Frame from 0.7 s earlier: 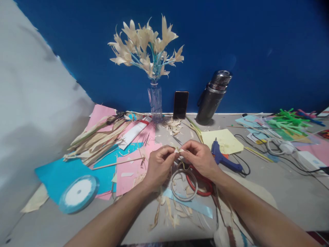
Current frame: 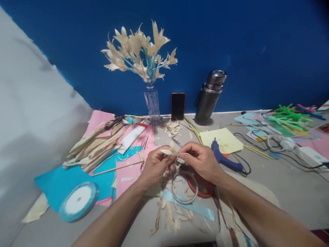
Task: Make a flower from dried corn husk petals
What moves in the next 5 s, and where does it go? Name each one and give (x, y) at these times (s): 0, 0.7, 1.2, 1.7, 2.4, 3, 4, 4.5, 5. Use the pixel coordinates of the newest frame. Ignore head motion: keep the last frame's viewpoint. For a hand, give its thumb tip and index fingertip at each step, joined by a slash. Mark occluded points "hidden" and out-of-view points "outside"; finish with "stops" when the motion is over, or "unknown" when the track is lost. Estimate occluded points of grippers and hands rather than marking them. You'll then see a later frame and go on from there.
left hand: (177, 155)/(175, 158) (179, 158)/(178, 162) (179, 158)/(179, 164) (180, 158)/(179, 165) (176, 157)/(177, 164) (175, 158)/(184, 159) (178, 160)/(178, 168) (176, 159)/(177, 162) (170, 154)/(172, 158)

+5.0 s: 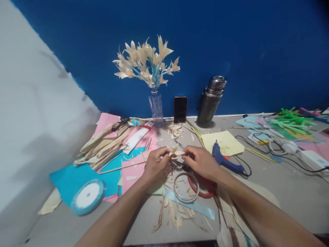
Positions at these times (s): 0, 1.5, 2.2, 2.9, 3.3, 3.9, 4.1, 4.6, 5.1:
small corn husk flower: (176, 154) (178, 153) (172, 149) (173, 140) (204, 125) (213, 133) (214, 136) (204, 130) (200, 136)
blue hot glue gun: (222, 159) (222, 159) (222, 159) (218, 157) (227, 150) (234, 150) (240, 145) (256, 146) (235, 150)
left hand: (173, 155)/(175, 158) (177, 156)/(177, 160) (175, 150)/(172, 154) (179, 142)/(176, 150) (211, 131)/(204, 136) (219, 138)/(214, 143) (219, 142)/(214, 145) (209, 133)/(204, 139) (205, 140)/(203, 147)
right hand: (184, 156)/(183, 159) (180, 156)/(178, 159) (202, 136)/(199, 139) (229, 166)/(223, 159) (233, 162)/(225, 160) (237, 161)/(227, 152) (238, 157)/(234, 150) (245, 157)/(240, 153) (229, 161)/(224, 160)

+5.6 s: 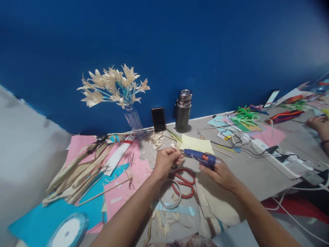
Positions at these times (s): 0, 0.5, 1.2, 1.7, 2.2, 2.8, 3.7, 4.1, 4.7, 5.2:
small corn husk flower: (177, 148) (177, 147) (163, 151) (161, 157) (162, 161) (165, 161) (166, 162) (159, 166) (154, 167) (151, 163)
blue hot glue gun: (201, 158) (201, 158) (205, 151) (193, 162) stops
left hand: (183, 151)/(182, 157) (182, 151)/(182, 157) (169, 155)/(167, 160) (165, 164)/(164, 166) (166, 165)/(165, 169) (169, 167)/(168, 171) (169, 166)/(169, 173) (153, 168)/(157, 169) (153, 166)/(155, 168) (153, 164)/(154, 170)
right hand: (199, 166)/(200, 167) (200, 165)/(201, 167) (204, 155)/(208, 155) (176, 160)/(173, 155) (167, 160)/(168, 162) (172, 160)/(169, 162) (170, 163)/(169, 164) (168, 165)/(168, 165) (158, 169)/(159, 171) (168, 139)/(169, 141)

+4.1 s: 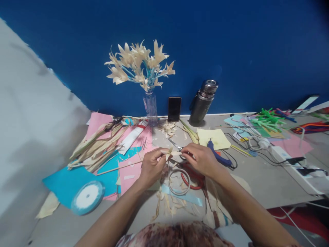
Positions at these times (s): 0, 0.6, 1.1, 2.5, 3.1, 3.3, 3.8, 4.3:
small corn husk flower: (173, 154) (169, 154) (165, 150) (166, 151) (170, 153) stops
right hand: (183, 155)/(182, 155) (173, 157)/(173, 159) (182, 130)/(182, 132) (176, 148)/(170, 148) (175, 146)/(175, 150) (175, 148)/(174, 148) (177, 148)/(177, 148) (174, 152)/(172, 153)

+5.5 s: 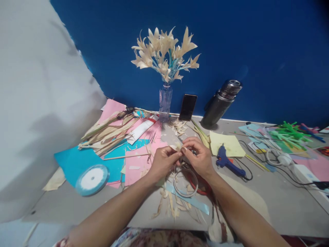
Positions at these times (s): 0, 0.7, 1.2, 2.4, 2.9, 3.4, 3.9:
left hand: (183, 153)/(181, 157) (174, 151)/(178, 150) (178, 148)/(176, 153) (181, 151)/(181, 154) (184, 155)/(182, 158) (185, 157)/(182, 159) (190, 152)/(188, 154)
right hand: (184, 148)/(183, 150) (184, 150)/(183, 150) (181, 151)/(182, 151) (194, 156)/(195, 158) (220, 159)/(222, 157) (231, 166)/(229, 162) (232, 165)/(230, 160)

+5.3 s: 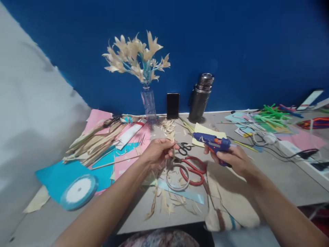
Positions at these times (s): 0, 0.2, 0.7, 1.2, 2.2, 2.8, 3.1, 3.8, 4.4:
small corn husk flower: (171, 139) (169, 144) (170, 143) (170, 142) (158, 139) (155, 140) (158, 143) (160, 146) (164, 148)
blue hot glue gun: (212, 143) (199, 147) (194, 147) (194, 147) (203, 146) hidden hidden (202, 152) (202, 152)
left hand: (176, 143)/(176, 145) (172, 149)/(174, 150) (172, 149)/(174, 151) (172, 148)/(174, 151) (161, 143)/(162, 145) (159, 146)/(161, 149) (162, 147)/(163, 151) (163, 151)/(163, 151) (166, 153)/(165, 155)
right hand: (214, 153)/(207, 153) (202, 155)/(196, 157) (198, 156)/(190, 154) (198, 156)/(189, 151) (205, 149)/(202, 148) (191, 144)/(190, 147) (181, 140)/(179, 142) (167, 144)/(168, 147) (169, 147)/(168, 150)

